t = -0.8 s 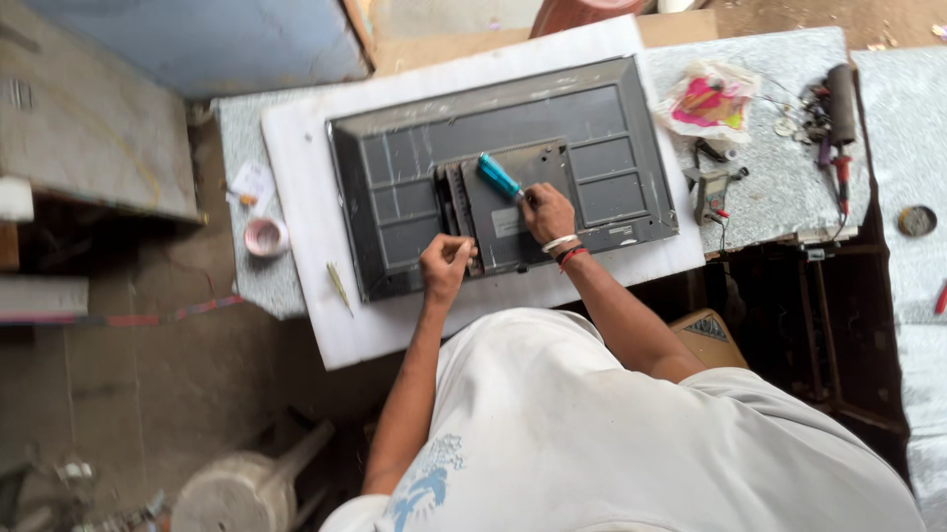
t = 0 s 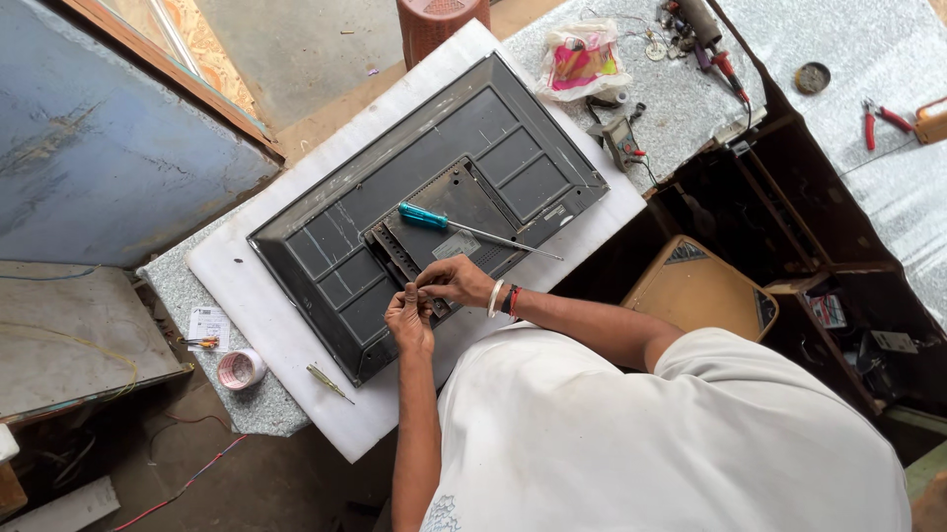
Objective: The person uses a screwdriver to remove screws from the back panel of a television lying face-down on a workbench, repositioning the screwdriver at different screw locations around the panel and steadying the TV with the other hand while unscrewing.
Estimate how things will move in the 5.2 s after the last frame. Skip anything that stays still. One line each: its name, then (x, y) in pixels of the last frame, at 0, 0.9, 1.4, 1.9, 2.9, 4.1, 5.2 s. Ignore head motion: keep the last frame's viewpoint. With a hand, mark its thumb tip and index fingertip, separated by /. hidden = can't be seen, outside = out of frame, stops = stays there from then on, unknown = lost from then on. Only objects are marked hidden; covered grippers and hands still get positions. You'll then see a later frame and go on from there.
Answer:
small dark screw: (416, 290) (459, 257) (454, 286) hidden hidden hidden hidden
left hand: (410, 283)/(415, 292) (460, 307)/(428, 286) (462, 304)/(431, 284) (465, 298)/(435, 281) (470, 300)/(440, 278) (472, 297)/(442, 278) (469, 301)/(452, 296)
right hand: (423, 293)/(417, 287) (461, 259)/(454, 255) (458, 288)/(452, 284) (461, 284)/(456, 284) (465, 281)/(461, 280) (468, 289)/(458, 285) (462, 290)/(462, 286)

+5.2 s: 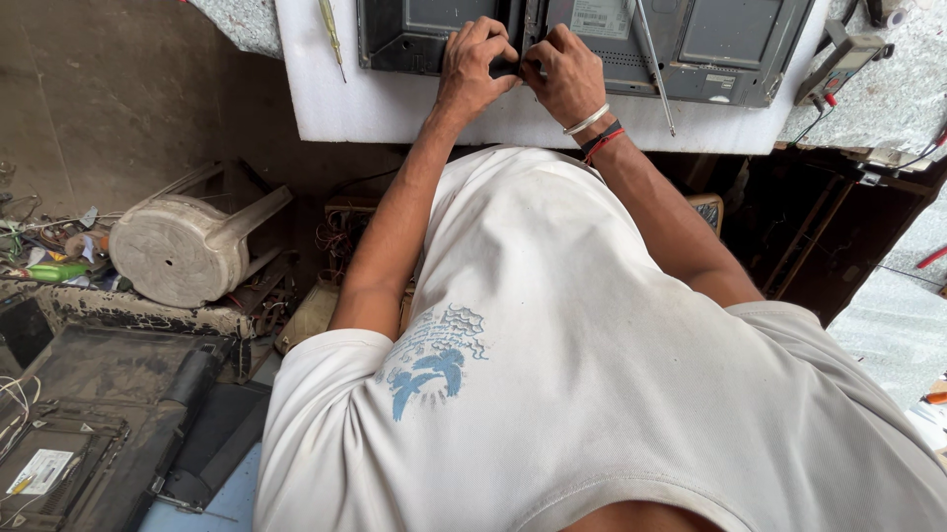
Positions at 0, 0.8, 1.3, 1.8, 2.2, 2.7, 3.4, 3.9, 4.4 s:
blue-handled screwdriver: (648, 38) (648, 38) (636, 40) (618, 42) (598, 45) (585, 46) (566, 30) stops
left hand: (520, 84)/(511, 62) (513, 82)/(504, 59) (526, 69)/(508, 55) (528, 65)/(506, 52) (525, 68)/(503, 53) (527, 65)/(505, 56) (523, 67)/(502, 58) (517, 82)/(502, 57) (518, 79)/(503, 57)

